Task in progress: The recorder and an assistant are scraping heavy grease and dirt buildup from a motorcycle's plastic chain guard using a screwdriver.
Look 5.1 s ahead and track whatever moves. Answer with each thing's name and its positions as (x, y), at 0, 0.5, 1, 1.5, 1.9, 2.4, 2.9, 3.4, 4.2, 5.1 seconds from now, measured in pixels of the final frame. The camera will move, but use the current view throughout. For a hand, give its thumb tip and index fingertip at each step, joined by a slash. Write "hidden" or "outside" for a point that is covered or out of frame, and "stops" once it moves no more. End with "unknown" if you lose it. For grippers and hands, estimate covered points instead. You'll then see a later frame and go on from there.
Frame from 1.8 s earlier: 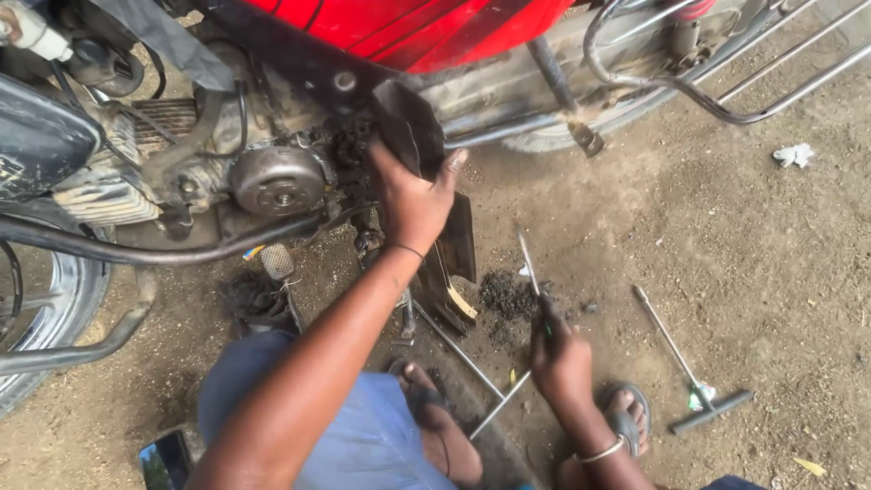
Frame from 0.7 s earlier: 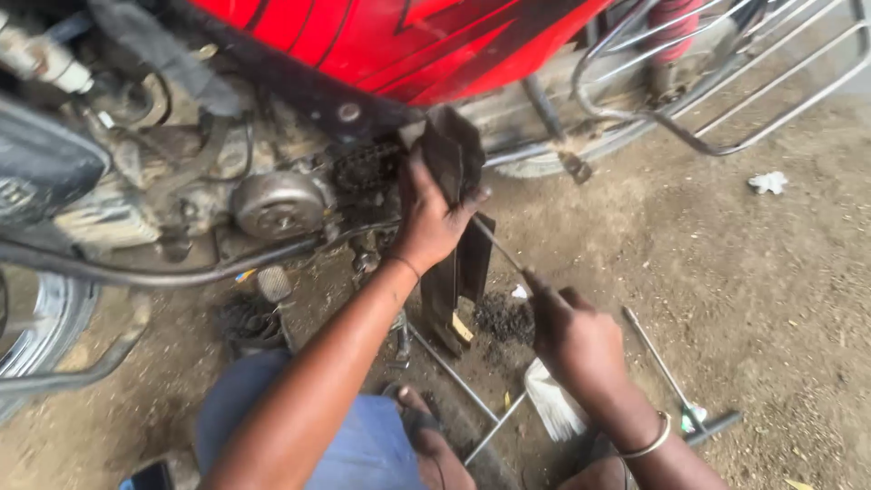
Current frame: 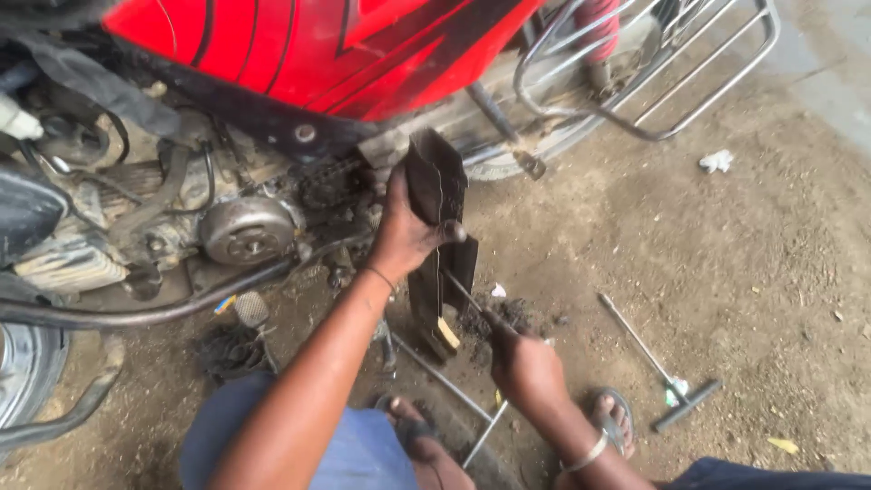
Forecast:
screwdriver with green and black handle: (485, 313) (520, 296) (529, 283) (528, 299) (528, 295) (552, 247) (633, 208) (563, 327) (518, 315) (572, 272)
left hand: (464, 236)/(420, 149) (475, 239)/(420, 150) (479, 243)/(423, 152) (482, 246)/(427, 154) (480, 245)/(426, 155) (483, 243)/(422, 154) (479, 243)/(421, 154) (474, 230)/(408, 161) (449, 224)/(401, 150) (480, 251)/(427, 156)
right hand: (494, 343)/(487, 313) (525, 316)/(517, 288) (542, 300)/(527, 273) (546, 315)/(525, 285) (548, 312)/(530, 285) (557, 262)/(547, 236) (634, 251)/(637, 198) (570, 338)/(565, 321) (532, 349)/(527, 315) (579, 296)/(575, 270)

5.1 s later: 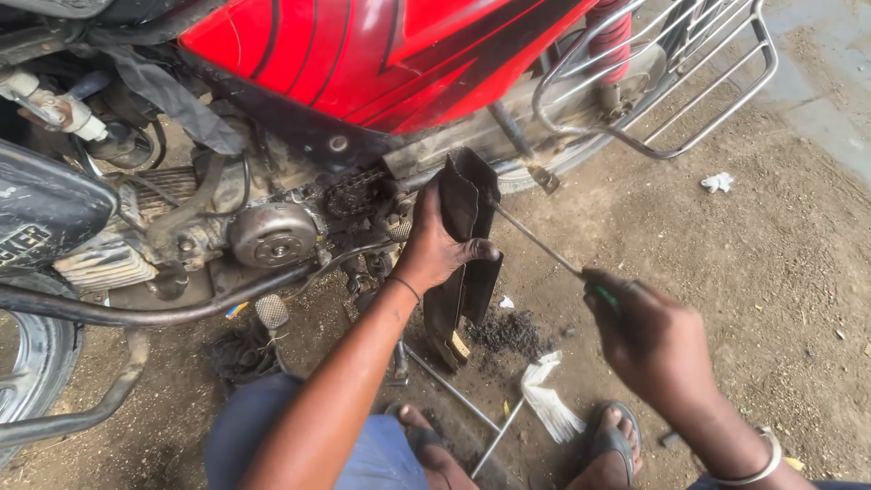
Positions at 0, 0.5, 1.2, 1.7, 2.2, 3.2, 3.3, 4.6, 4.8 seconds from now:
plastic chain guard: (463, 261) (467, 263) (457, 259) (442, 257) (430, 244) (436, 243) (436, 247) (435, 245) (438, 256)
screwdriver with green and black handle: (582, 276) (571, 283) (558, 300) (486, 338) (460, 342) (444, 316) (443, 317) (454, 343) (455, 376)
left hand: (495, 257)/(444, 168) (500, 261)/(450, 168) (484, 259)/(440, 166) (450, 239)/(428, 183) (437, 239)/(413, 181) (435, 239)/(414, 177) (428, 251)/(418, 182) (431, 234)/(416, 188) (436, 237)/(424, 198)
right hand: (589, 299)/(585, 275) (578, 300)/(564, 282) (569, 326)/(558, 301) (488, 352)/(482, 327) (462, 356)/(457, 340) (460, 350)/(451, 312) (458, 355)/(451, 313) (457, 360)/(448, 350) (459, 370)/(451, 358)

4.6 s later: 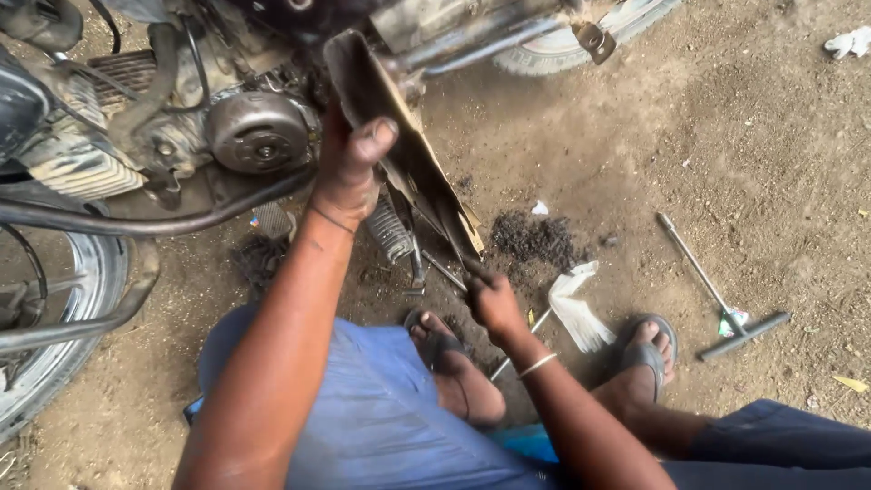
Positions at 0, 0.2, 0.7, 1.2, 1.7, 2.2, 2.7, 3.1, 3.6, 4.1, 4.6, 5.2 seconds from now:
plastic chain guard: (404, 150) (410, 166) (411, 149) (392, 131) (382, 121) (372, 119) (368, 124) (363, 123) (365, 121) (379, 122) (371, 126) (370, 120)
screwdriver with green and black handle: (465, 261) (467, 295) (490, 301) (501, 305) (490, 300) (490, 300) (503, 307) (500, 299) (470, 262) (487, 276) (500, 299) (495, 303)
left hand: (386, 135)/(382, 66) (397, 140)/(394, 81) (420, 121)/(389, 75) (387, 106)/(356, 58) (395, 112)/(362, 62) (378, 116)/(354, 75) (371, 105)/(351, 73) (367, 105)/(350, 77) (361, 103)/(341, 67) (365, 102)/(332, 68) (365, 101)/(340, 68) (364, 98)/(349, 66)
right hand: (467, 280)/(460, 268) (471, 290)/(465, 276) (493, 313)/(488, 295) (512, 327)/(505, 307) (505, 319)/(492, 296) (503, 326)/(488, 294) (514, 330)/(505, 302) (513, 324)/(500, 287) (478, 286)/(468, 258) (487, 289)/(495, 299) (511, 312)/(500, 298) (506, 318)/(496, 299)

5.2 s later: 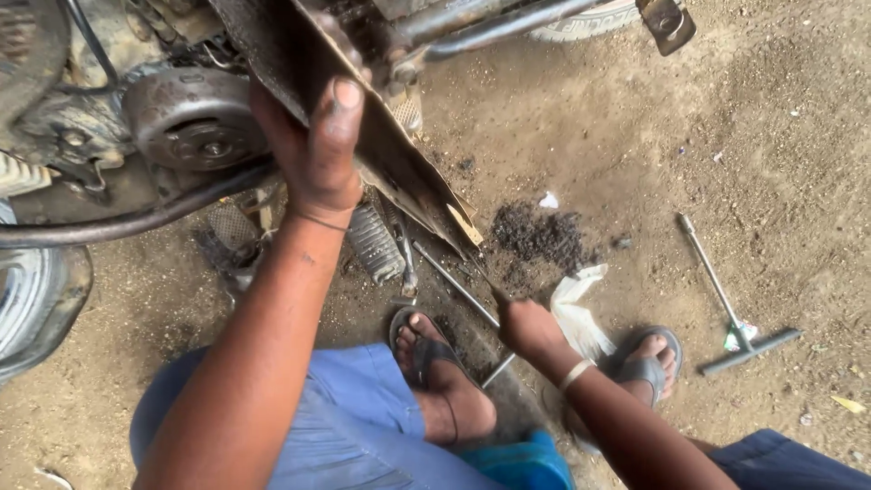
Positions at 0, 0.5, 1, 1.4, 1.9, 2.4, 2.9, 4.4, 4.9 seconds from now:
plastic chain guard: (359, 120) (364, 108) (376, 125) (368, 135) (368, 134) (346, 137) (362, 133) (394, 124) (393, 122)
screwdriver with green and black handle: (495, 293) (477, 260) (497, 279) (491, 270) (469, 262) (470, 254) (474, 251) (512, 251) (515, 248)
left hand: (350, 91)/(324, 29) (344, 85)/(286, 14) (350, 83)/(285, 10) (358, 91)/(313, 11) (355, 98)/(304, 9) (335, 107)/(309, 43) (345, 115)/(304, 43) (400, 71)/(345, 1) (404, 74)/(349, 2)
right hand: (507, 310)/(497, 286) (489, 298)/(493, 298) (501, 308)/(501, 292) (505, 293)/(499, 273) (477, 281)/(467, 251) (470, 268)/(463, 252) (473, 269)/(475, 265) (516, 272)/(510, 243) (516, 268)/(512, 239)

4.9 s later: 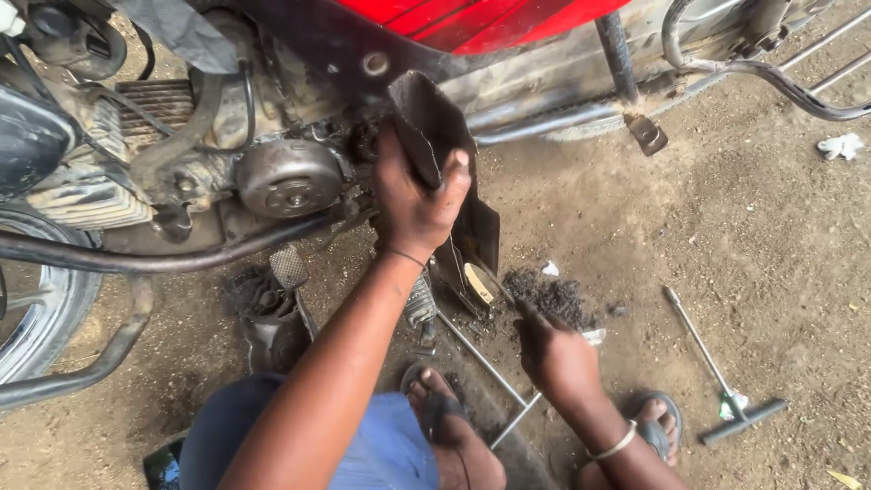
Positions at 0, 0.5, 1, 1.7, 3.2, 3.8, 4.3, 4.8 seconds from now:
plastic chain guard: (449, 191) (449, 196) (447, 193) (448, 198) (444, 196) (680, 436) (645, 392) (654, 370)
screwdriver with green and black handle: (519, 305) (522, 309) (542, 309) (520, 300) (508, 343) (599, 282) (660, 293) (706, 282)
left hand: (461, 161)/(430, 116) (459, 157)/(428, 110) (462, 156)/(429, 115) (462, 163)/(428, 110) (455, 173)/(424, 118) outside outside outside
right hand: (519, 322)/(516, 298) (524, 321)/(521, 305) (549, 319)/(540, 297) (521, 314)/(518, 292) (508, 352)/(508, 345) (592, 286)/(594, 273) (646, 296)/(635, 300) (688, 284)/(688, 281)

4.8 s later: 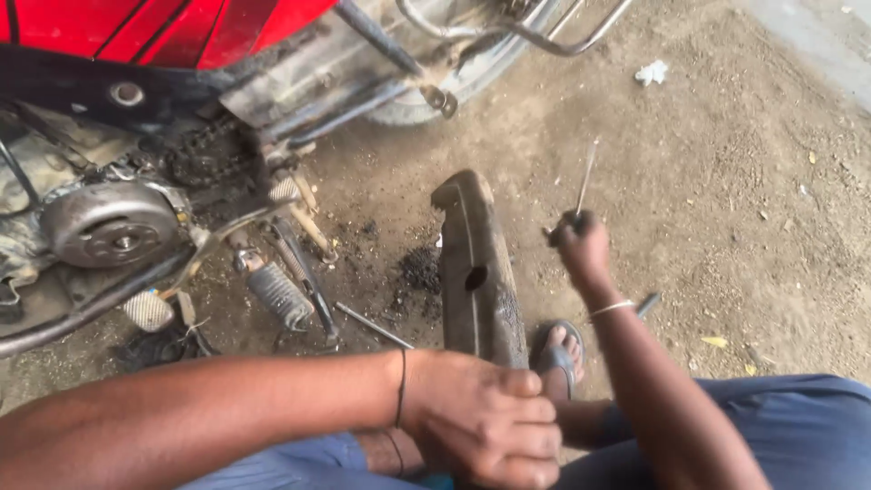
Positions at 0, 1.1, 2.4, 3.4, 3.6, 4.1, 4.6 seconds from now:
plastic chain guard: (482, 299) (465, 175) (435, 217) (424, 244) (417, 232) (431, 242) (430, 241)
screwdriver with green and black handle: (578, 211) (574, 277) (432, 247) (480, 289) (448, 266) (502, 274) (501, 268)
left hand: (525, 478)/(542, 460) (485, 190)/(519, 127) (400, 214)/(365, 176) (360, 238)/(351, 214) (350, 235)/(343, 220) (354, 242)/(352, 211) (362, 240)/(358, 210)
right hand: (563, 218)/(565, 215) (537, 302)/(555, 260) (426, 287)/(436, 235) (486, 315)/(474, 299) (457, 300)/(462, 271) (492, 293)/(491, 264) (503, 299)/(504, 260)

